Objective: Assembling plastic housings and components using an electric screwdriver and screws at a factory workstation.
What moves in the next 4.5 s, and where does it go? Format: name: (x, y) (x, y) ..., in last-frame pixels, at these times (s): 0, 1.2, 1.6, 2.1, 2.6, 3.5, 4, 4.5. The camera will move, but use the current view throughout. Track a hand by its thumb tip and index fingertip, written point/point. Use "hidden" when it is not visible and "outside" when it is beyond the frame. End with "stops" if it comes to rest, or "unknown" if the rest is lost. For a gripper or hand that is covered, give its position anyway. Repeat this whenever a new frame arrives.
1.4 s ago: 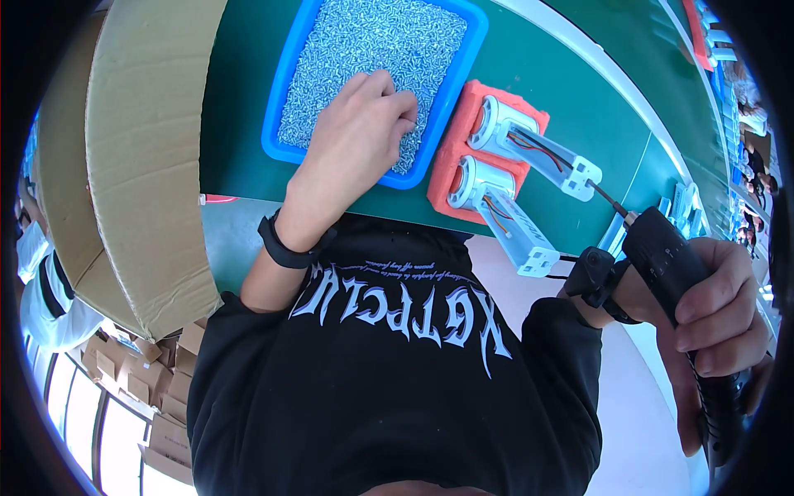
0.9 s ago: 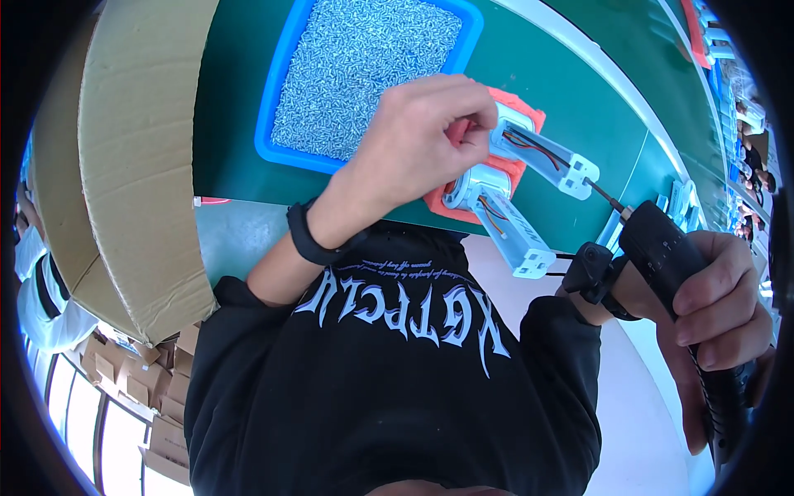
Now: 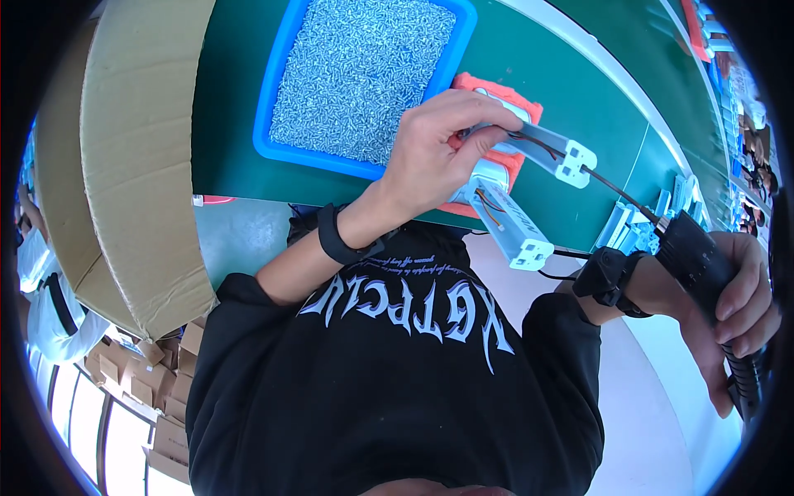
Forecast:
black electric screwdriver: (712, 285) (685, 285) (681, 284) (690, 267) (669, 181) (518, 151) (552, 138) (594, 123)
left hand: (497, 131)/(512, 121) (496, 154)/(511, 118) (494, 151)/(511, 119) (490, 150)/(513, 118) (454, 197)/(491, 155) unknown
right hand: (711, 413)/(727, 350) (682, 421)/(712, 361) (683, 413)/(711, 357) unknown

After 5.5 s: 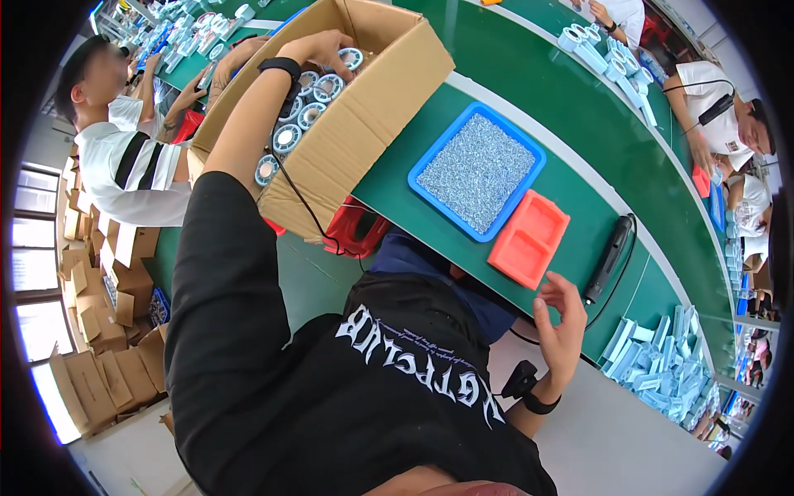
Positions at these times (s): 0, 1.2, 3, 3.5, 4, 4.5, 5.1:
light blue cylindrical housing with wires: hidden (484, 247) (544, 212) stops
light blue plastic handle shell: hidden hidden hidden hidden (613, 326) (617, 312) (620, 220)
left hand: (345, 78)/(352, 53) (423, 225)/(462, 206) (504, 267)/(530, 239) (500, 261)/(522, 237) (500, 261)/(524, 242) (514, 245)/(534, 223) (539, 222)/(553, 215)
right hand: (536, 302)/(547, 273) (481, 316)/(572, 249) (540, 239)/(552, 215) (602, 273)/(617, 257) (600, 334)/(623, 326) (604, 315)/(623, 308) (618, 226)/(631, 210)

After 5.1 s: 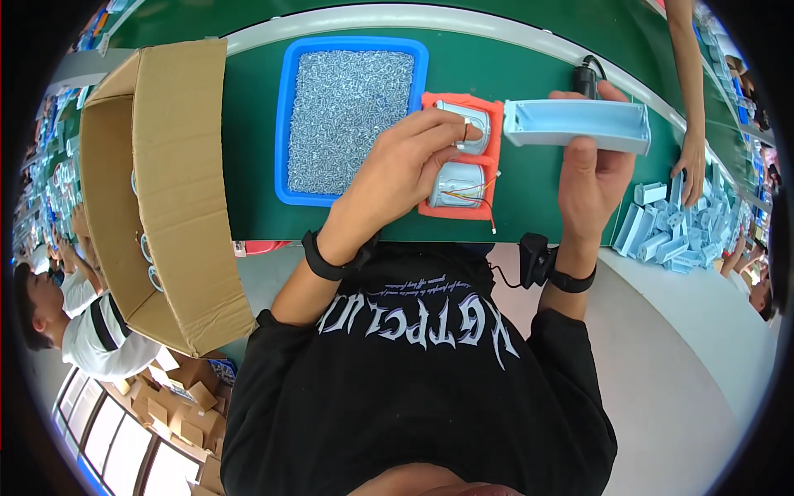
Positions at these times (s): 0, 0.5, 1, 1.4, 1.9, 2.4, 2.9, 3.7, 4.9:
light blue plastic handle shell: (577, 125) (537, 117) (537, 162) (529, 165) (479, 127) (463, 118) (460, 123) (487, 121) (487, 121)
left hand: (456, 149)/(471, 131) (460, 149)/(473, 144) (464, 149)/(479, 141) (466, 149)/(478, 133) (456, 148)/(456, 99) (457, 146)/(456, 104) (454, 148)/(454, 109) (448, 191)/(455, 156) (461, 197)/(470, 191)
right hand: (576, 139)/(591, 82) (546, 144)/(570, 71) (514, 190)/(577, 109) (504, 186)/(558, 122) (471, 146)/(474, 112) (472, 141)/(476, 104) (467, 143)/(474, 104) (648, 169)/(663, 176) (579, 232)/(609, 196)

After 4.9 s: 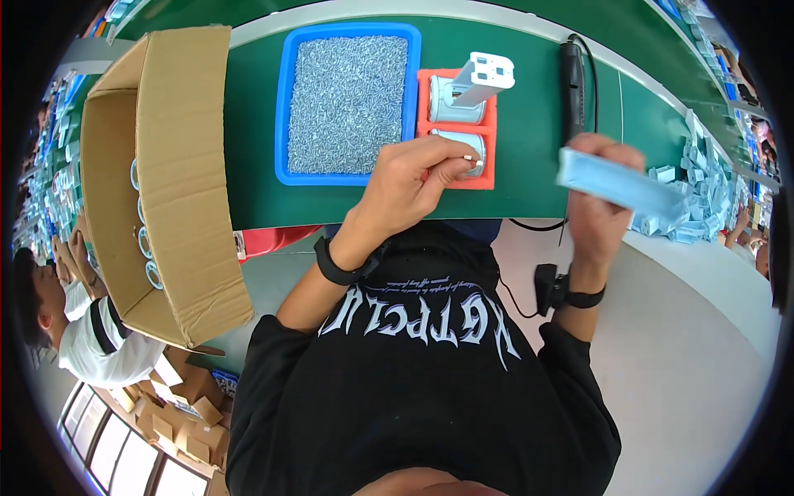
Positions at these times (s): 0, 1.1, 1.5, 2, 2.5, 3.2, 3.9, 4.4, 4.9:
black electric screwdriver: (573, 102) (573, 102) (573, 102) (573, 102) (573, 102) (632, 112) (766, 233) (761, 242) (755, 252)
light blue cylindrical housing with wires: (459, 153) (456, 143) (449, 155) (442, 154) (441, 158) (448, 148) stops
light blue plastic handle shell: (620, 186) (512, 182) (483, 168) (466, 152) (480, 154) (498, 165) stops
left hand: (462, 163)/(470, 157) (456, 177)/(471, 152) (451, 182)/(453, 134) (462, 177)/(451, 133) (464, 184)/(451, 132) (387, 146)/(385, 139) (403, 141)/(405, 133) (453, 167)/(455, 157) (451, 168)/(452, 155)
right hand: (581, 181)/(604, 143) (471, 192)/(491, 145) (464, 177)/(467, 143) (468, 171)/(465, 139) (463, 175)/(462, 139) (624, 111)/(615, 92) unknown

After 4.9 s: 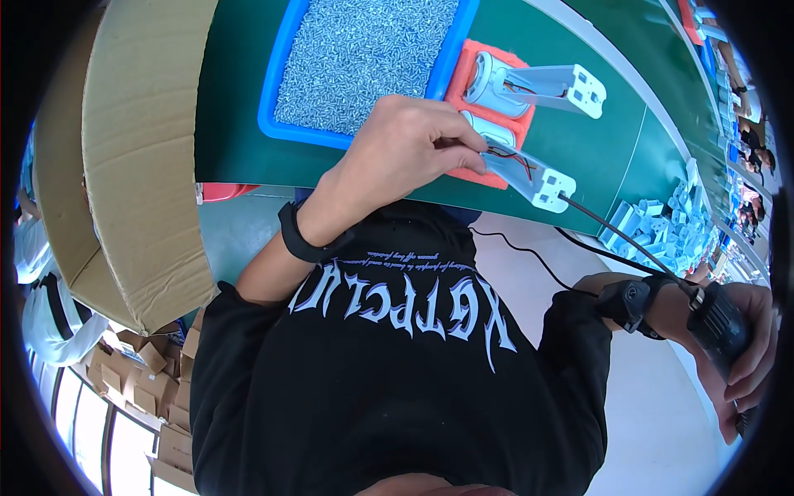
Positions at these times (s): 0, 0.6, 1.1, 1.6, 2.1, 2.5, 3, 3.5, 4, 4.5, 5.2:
black electric screwdriver: (727, 341) (701, 298) (700, 305) (681, 317) (674, 308) (673, 296) (677, 280) (708, 298) (693, 299) (676, 293) (673, 277)
left hand: (469, 158)/(476, 144) (477, 163)/(484, 149) (484, 168)/(492, 154) (392, 121)/(397, 110) (395, 116)/(398, 112) (430, 121)/(447, 119) (480, 149)/(487, 145) (479, 158)/(493, 154) (449, 131)/(462, 116) (391, 113)/(396, 107) (471, 142)/(482, 134)

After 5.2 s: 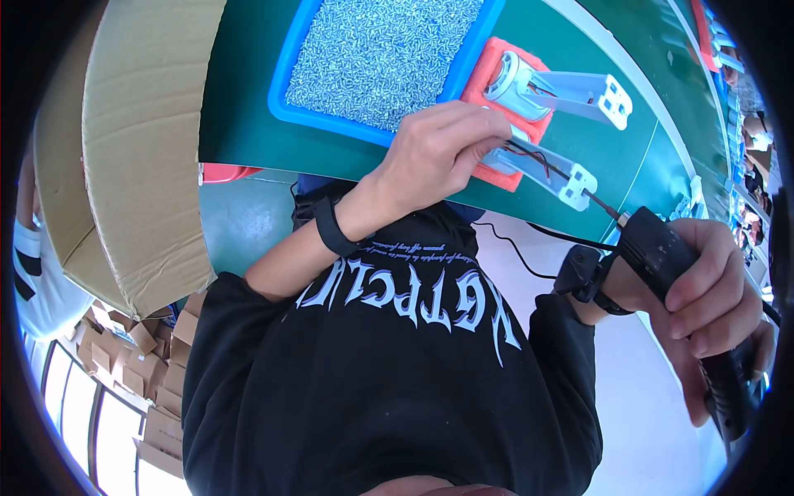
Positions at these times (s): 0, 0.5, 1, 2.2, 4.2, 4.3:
black electric screwdriver: (682, 295) (706, 308) (708, 315) (678, 321) (748, 287) (747, 281)
left hand: (492, 141)/(505, 134) (499, 156)/(512, 156) (500, 163)/(511, 160) (413, 106)/(415, 95) (540, 98)/(559, 96) (540, 100)/(560, 98)
right hand: (683, 419)/(734, 382) (717, 409)/(744, 372) (716, 415)/(736, 376) (669, 438)/(699, 399) unknown

